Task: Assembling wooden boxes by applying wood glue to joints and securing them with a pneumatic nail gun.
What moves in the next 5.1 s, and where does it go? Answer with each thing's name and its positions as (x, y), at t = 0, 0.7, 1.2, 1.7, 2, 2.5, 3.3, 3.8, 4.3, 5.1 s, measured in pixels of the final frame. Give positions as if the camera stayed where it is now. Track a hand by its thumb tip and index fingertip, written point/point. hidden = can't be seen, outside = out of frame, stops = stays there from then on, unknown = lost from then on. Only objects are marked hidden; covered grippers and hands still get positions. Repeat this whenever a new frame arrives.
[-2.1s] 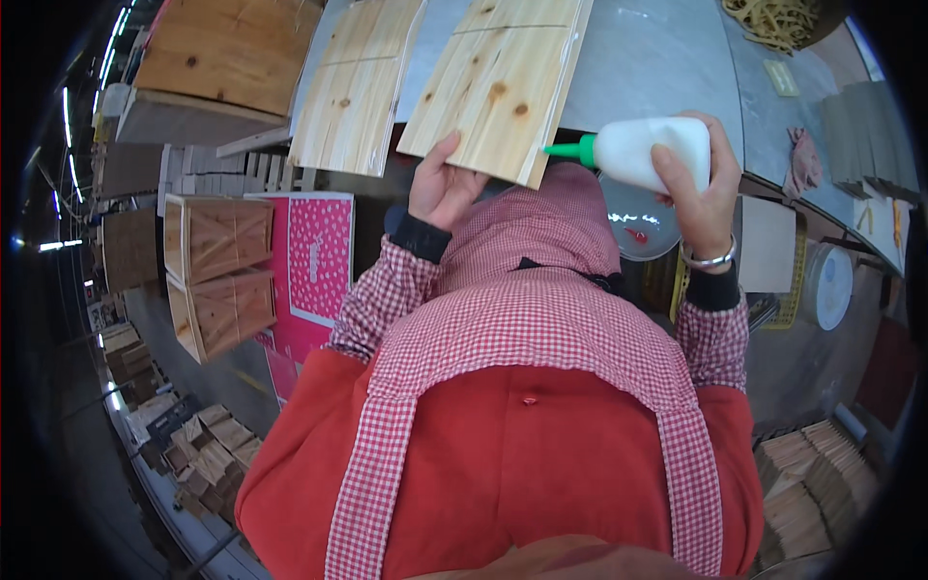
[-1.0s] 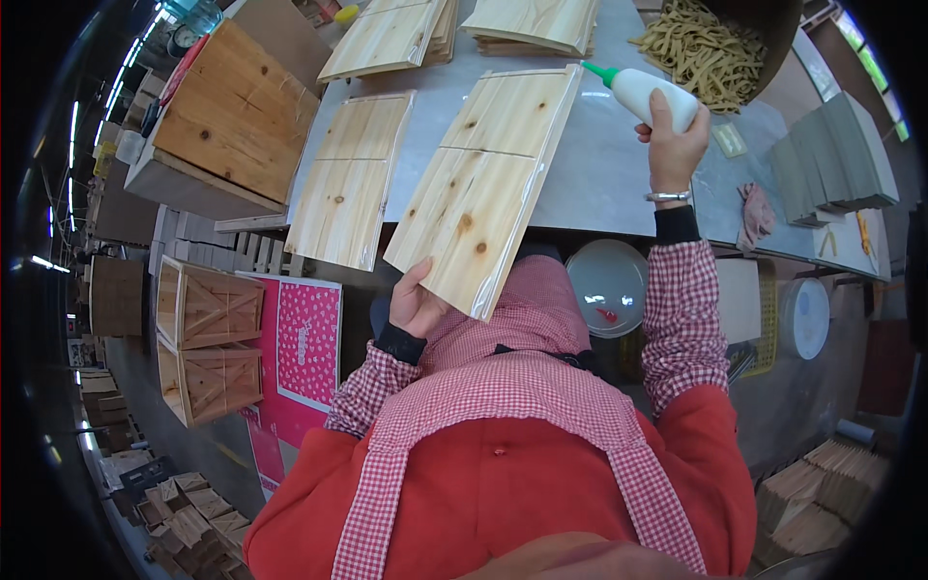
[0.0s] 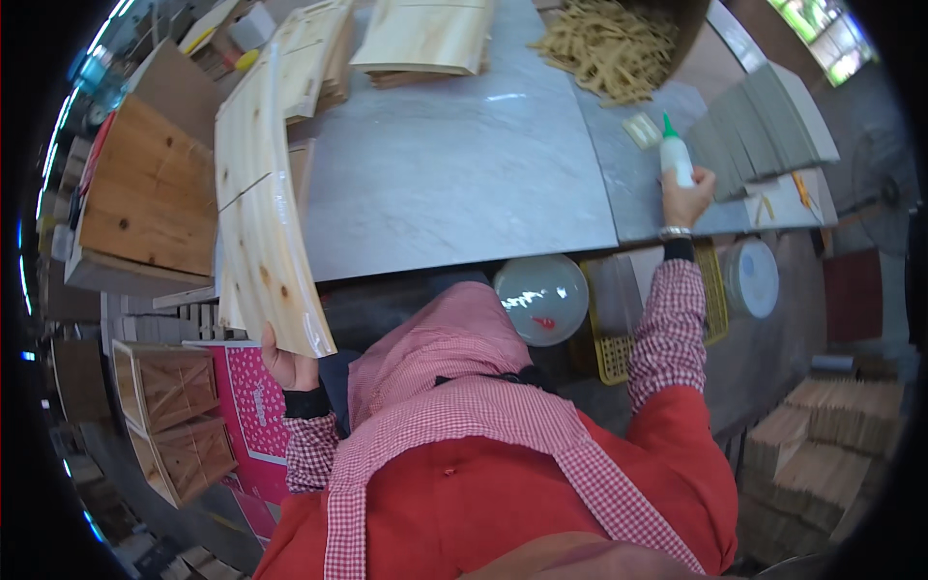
white glue bottle with green nozzle: (676, 157) (651, 119) (655, 158) stops
knotty pine panel with cross brace: (264, 210) (254, 199) (263, 183) (233, 218) (259, 212) (288, 221) (358, 177) (354, 177) (350, 174) (350, 183)
framed pine panel: (425, 35) (425, 35) (425, 35) (435, 32) (476, 146) (463, 201) stops
thin grey square board: hidden hidden hidden hidden hidden hidden hidden hidden (789, 116) (816, 78)
left hand: (261, 331)/(272, 293) (249, 322)/(260, 283) (260, 303)/(268, 268) (240, 348)/(236, 307) (257, 333)/(255, 290) (321, 310)/(302, 276) (378, 278)/(372, 261) (367, 282)/(360, 263) (367, 277)/(360, 257) (372, 275)/(368, 256)
right hand: (673, 169)/(695, 173) (653, 120)/(670, 136) (536, 101)/(556, 60) (425, 78)/(417, 53) (507, 251)/(485, 214) (465, 304)/(450, 265) (506, 267)/(501, 237) (682, 176)/(690, 179) (793, 115)/(799, 121) (837, 95)/(836, 87)

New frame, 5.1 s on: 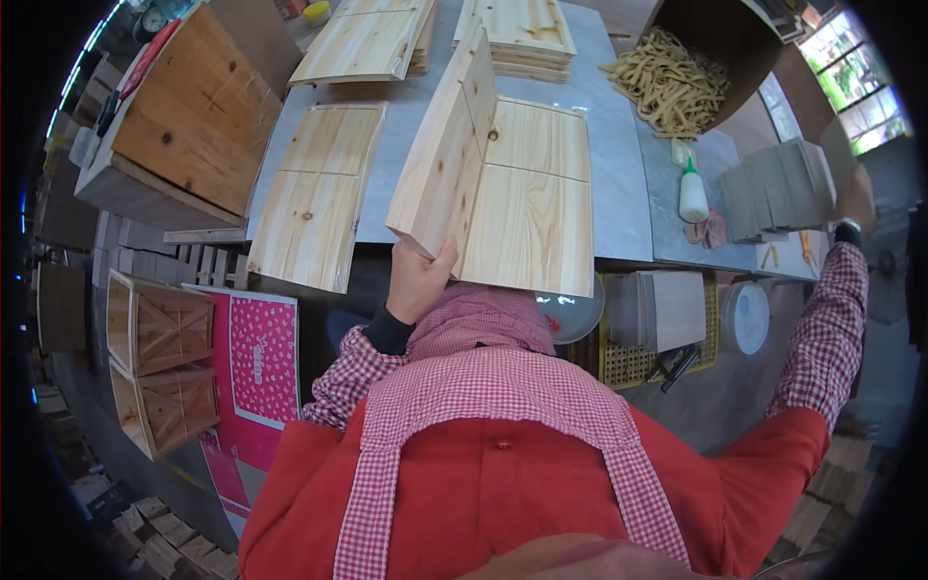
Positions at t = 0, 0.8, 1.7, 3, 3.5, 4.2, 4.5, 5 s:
thin grey square board: (838, 157) (551, 112) (540, 78) (537, 76) (548, 76) stops
thin brown square board: (679, 309) (679, 309) (679, 309) (679, 309) (670, 308) (652, 177) (566, 138) (551, 140)
left hand: (451, 243)/(447, 225) (448, 245)/(443, 228) (443, 249)/(441, 237) (441, 244)/(432, 226) (448, 238)/(434, 217) (464, 243)/(461, 233) (463, 244)/(459, 240) (464, 253)/(454, 226)
right hand: (852, 174)/(853, 167) (591, 109)/(594, 96) (570, 67)/(569, 51) (569, 71)/(586, 43) (660, 340)/(664, 358) (715, 219)/(715, 204) (624, 137)/(625, 128) (606, 131)/(608, 122)

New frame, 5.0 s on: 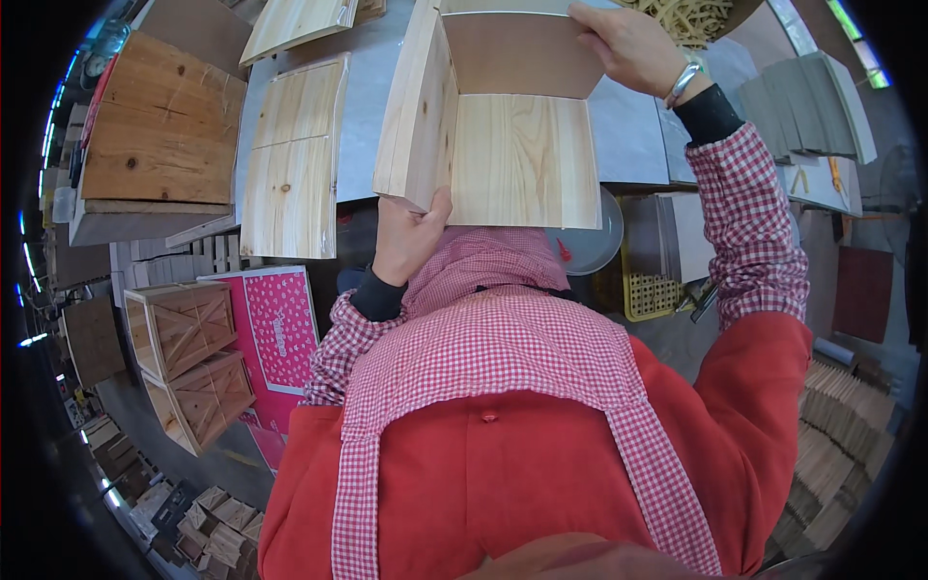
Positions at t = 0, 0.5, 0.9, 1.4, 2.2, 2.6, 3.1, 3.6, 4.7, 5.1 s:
knotty pine panel with cross brace: (419, 104) (415, 107) (419, 92) (419, 98) (428, 94) (428, 94) (428, 94) (392, 112) (411, 99) (418, 91)
pine panel with cross brace: (300, 23) (300, 23) (300, 23) (300, 23) outside outside (820, 75) (685, 108) (646, 91) (633, 87)
thin brown square board: (522, 55) (522, 57) (515, 48) (511, 49) (547, 44) stops
left hand: (445, 196)/(432, 168) (444, 200)/(437, 179) (441, 198)/(434, 177) (442, 204)/(434, 185) (275, 31)/(294, 30) outside (573, 22)/(588, 18) outside outside outside
right hand: (590, 37)/(590, 27) (583, 42)/(581, 29) (546, 34)/(569, 18) (540, 39)/(568, 26) (558, 24)/outside (495, 31)/outside (772, 166)/(788, 148) (680, 201)/(692, 180) (641, 208)/(648, 210) (625, 213)/(632, 210)

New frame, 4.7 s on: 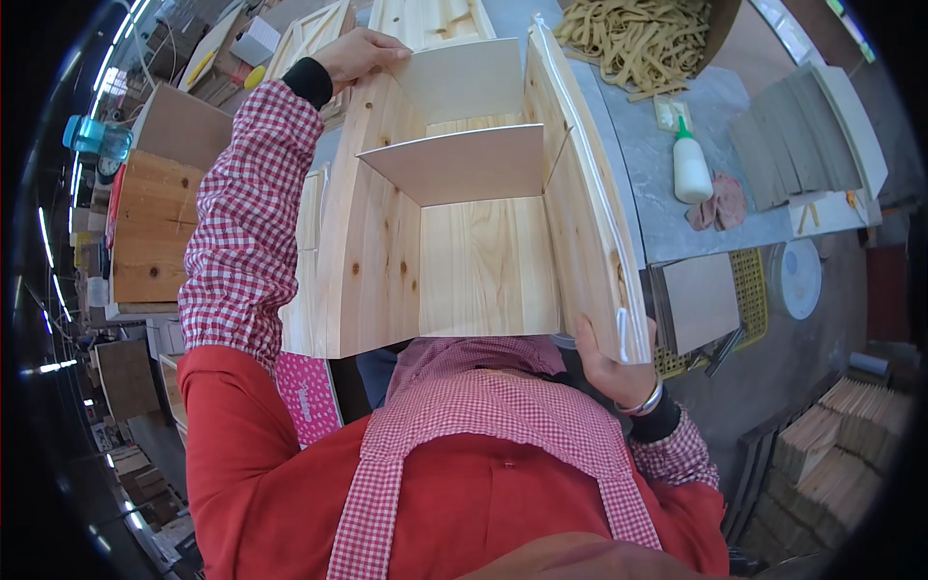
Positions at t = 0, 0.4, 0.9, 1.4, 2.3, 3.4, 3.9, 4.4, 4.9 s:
knotty pine panel with cross brace: (373, 225) (368, 228) (366, 247) (362, 267) (355, 281) (367, 261) (372, 234) (369, 239) (400, 225)
framed pine panel: (486, 254) (486, 254) (486, 254) (486, 254) (486, 254) (487, 258) (471, 264) (487, 257) (474, 303)
pine panel with cross brace: (583, 196) (557, 192) (541, 228) (536, 238) (541, 238) (574, 236) (556, 231) (577, 229) (545, 268)
thin grey square board: (461, 80) (456, 90) (456, 90) (456, 90) (456, 90) hidden (464, 87) (449, 117) (403, 109)
thin brown square board: (464, 164) (464, 164) (460, 176) (445, 191) (435, 204) (461, 191) (469, 166) stops
left hand: (405, 53)/(408, 54) (407, 53)/(410, 56) (417, 125)/(413, 91) (421, 149)/(422, 139) (421, 146)/(425, 118) (358, 114)/(387, 111) (367, 208)/(388, 201) (373, 226)/(393, 215) (327, 345)/(342, 338)
right hand: (586, 322)/(594, 322) (571, 327)/(579, 322) (569, 317)/(575, 316) (569, 313)/(578, 297) (573, 321)/(580, 296) (590, 130)/(571, 131) (560, 239)/(555, 211) (558, 250)/(549, 227) (656, 260)/(648, 255)

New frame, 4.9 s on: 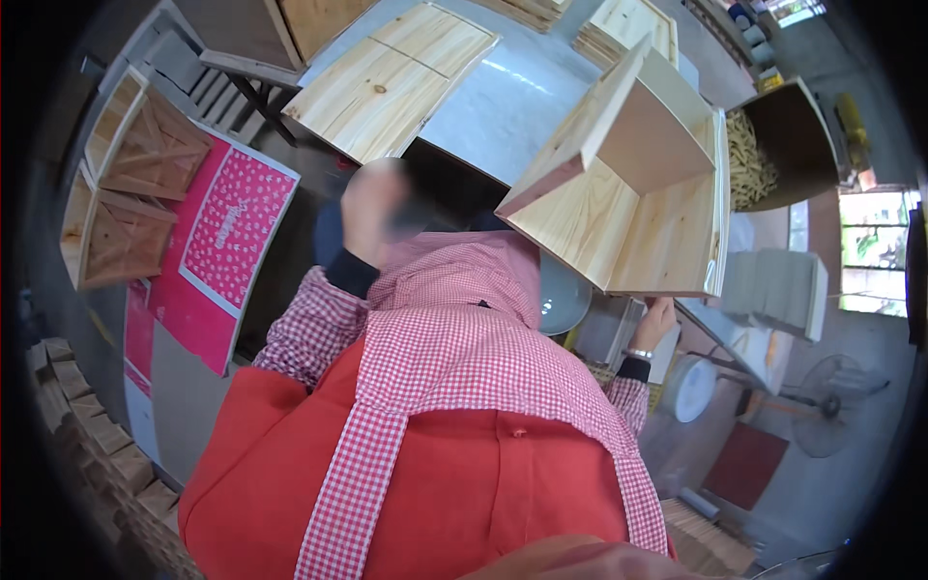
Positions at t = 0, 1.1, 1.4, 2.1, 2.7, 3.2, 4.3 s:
knotty pine panel with cross brace: (580, 130) (580, 130) (581, 129) (583, 127) (548, 170) (534, 174) hidden
framed pine panel: (392, 80) (687, 4) (745, 101) (681, 148) (669, 150) (687, 179) (653, 160)
pine panel with cross brace: (679, 225) (679, 225) (679, 225) (649, 274) (644, 270) (668, 285) (668, 285)
left hand: (391, 163)/(405, 169) (548, 75)/(594, 22) (691, 172)/(732, 141) (577, 186)/(603, 132) (577, 172)/(606, 140) (565, 158)/(592, 126) (415, 129)/(412, 105)
right hand: (663, 293)/(653, 287) (720, 342)/(770, 325) (740, 225)/(756, 169) (696, 252)/(694, 199) (687, 244)/(687, 195) (715, 294)/(747, 269) (712, 178)/(711, 180)

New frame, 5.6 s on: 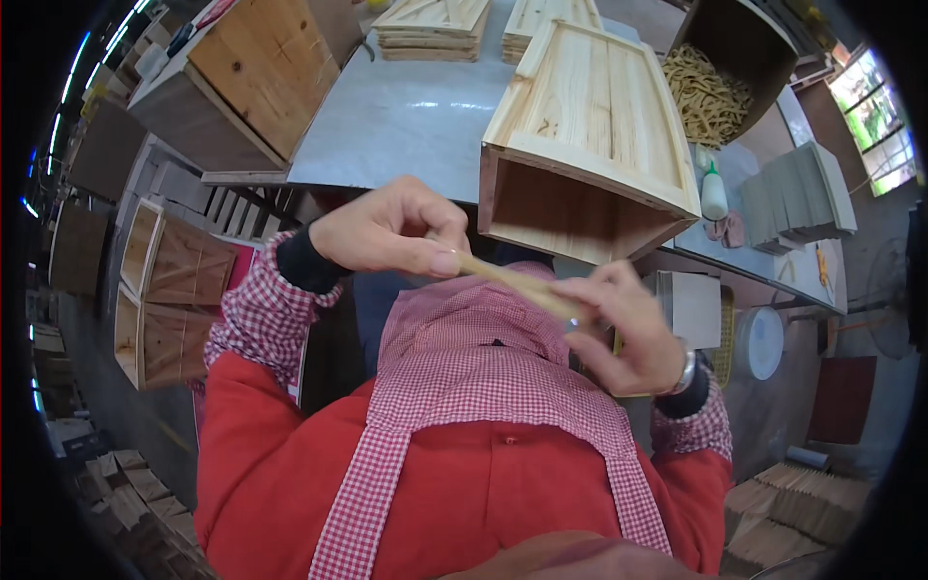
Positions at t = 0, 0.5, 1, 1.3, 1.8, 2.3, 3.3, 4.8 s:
framed pine panel: (597, 113) (597, 113) (597, 113) (597, 113) (590, 104) (566, 102) (611, 118) (603, 99)
pine panel with cross brace: (650, 232) (650, 232) (651, 232) (675, 223) hidden hidden hidden hidden
tan rubber band: (515, 283) (545, 247) (589, 155) (589, 155) (586, 110) (598, 96) stops
tan rubber band: hidden hidden hidden hidden hidden hidden (693, 98) (537, 288)
left hand: (456, 274)/(442, 270) (434, 228)/(432, 215) (450, 227)/(466, 211) (530, 217)/(569, 204) (685, 232)/(693, 220) (569, 198)/(570, 171) (484, 171)/(490, 131) (522, 314)/(530, 305)
right hand: (585, 335)/(572, 315) (677, 285)/(680, 291) (640, 237)/(649, 228) (670, 216)/(675, 206) (688, 107)/(687, 112) (695, 125)/(699, 118) (689, 96)/(693, 97) (548, 289)/(552, 283)

